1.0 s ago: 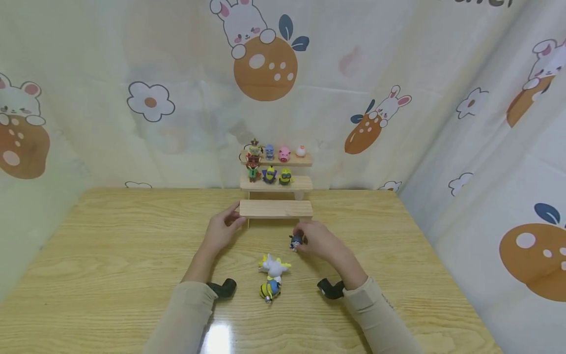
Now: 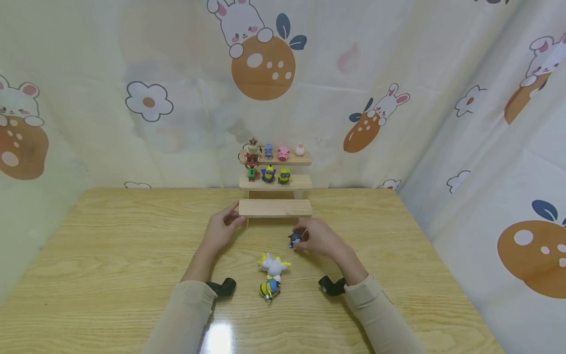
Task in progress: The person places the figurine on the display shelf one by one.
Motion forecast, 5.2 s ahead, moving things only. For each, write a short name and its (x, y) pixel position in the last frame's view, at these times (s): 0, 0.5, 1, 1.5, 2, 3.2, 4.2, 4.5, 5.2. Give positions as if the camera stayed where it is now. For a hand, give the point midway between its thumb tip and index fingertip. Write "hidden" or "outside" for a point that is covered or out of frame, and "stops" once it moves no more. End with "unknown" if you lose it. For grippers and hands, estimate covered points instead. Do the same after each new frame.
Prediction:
black-hooded Kuromi figurine: (295, 239) (296, 234) (308, 191) (304, 174) stops
white-hooded yellow Pikachu figurine: (273, 265) (273, 265) (273, 265) (273, 265) (273, 265) (273, 265) (272, 263) (271, 255) (276, 243)
right hand: (302, 237) (303, 233) (316, 189) (311, 172) (311, 172) (312, 184) (278, 259) (277, 248) (280, 242)

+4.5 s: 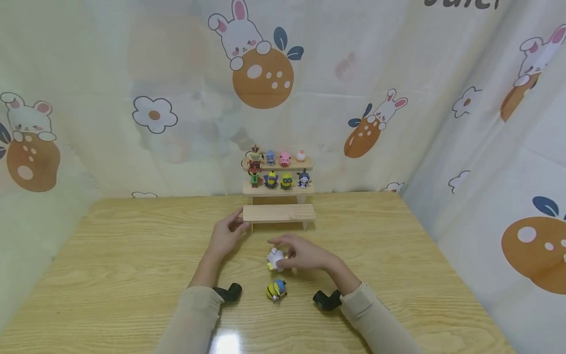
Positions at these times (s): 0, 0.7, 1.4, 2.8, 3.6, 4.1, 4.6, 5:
white-hooded yellow Pikachu figurine: (276, 260) (281, 247) (282, 240) (252, 206) stops
right hand: (281, 252) (284, 247) (289, 239) (261, 201) (262, 199) (264, 200) (277, 240) (281, 275)

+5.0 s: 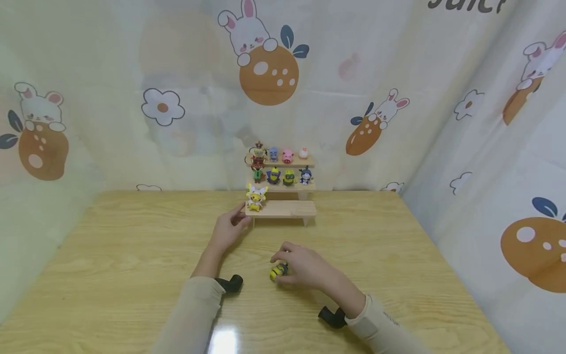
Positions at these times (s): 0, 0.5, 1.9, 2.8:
striped bee Minion figurine: (279, 271) (274, 275) (275, 200) (275, 201)
right hand: (282, 268) (282, 277) (282, 198) (281, 199)

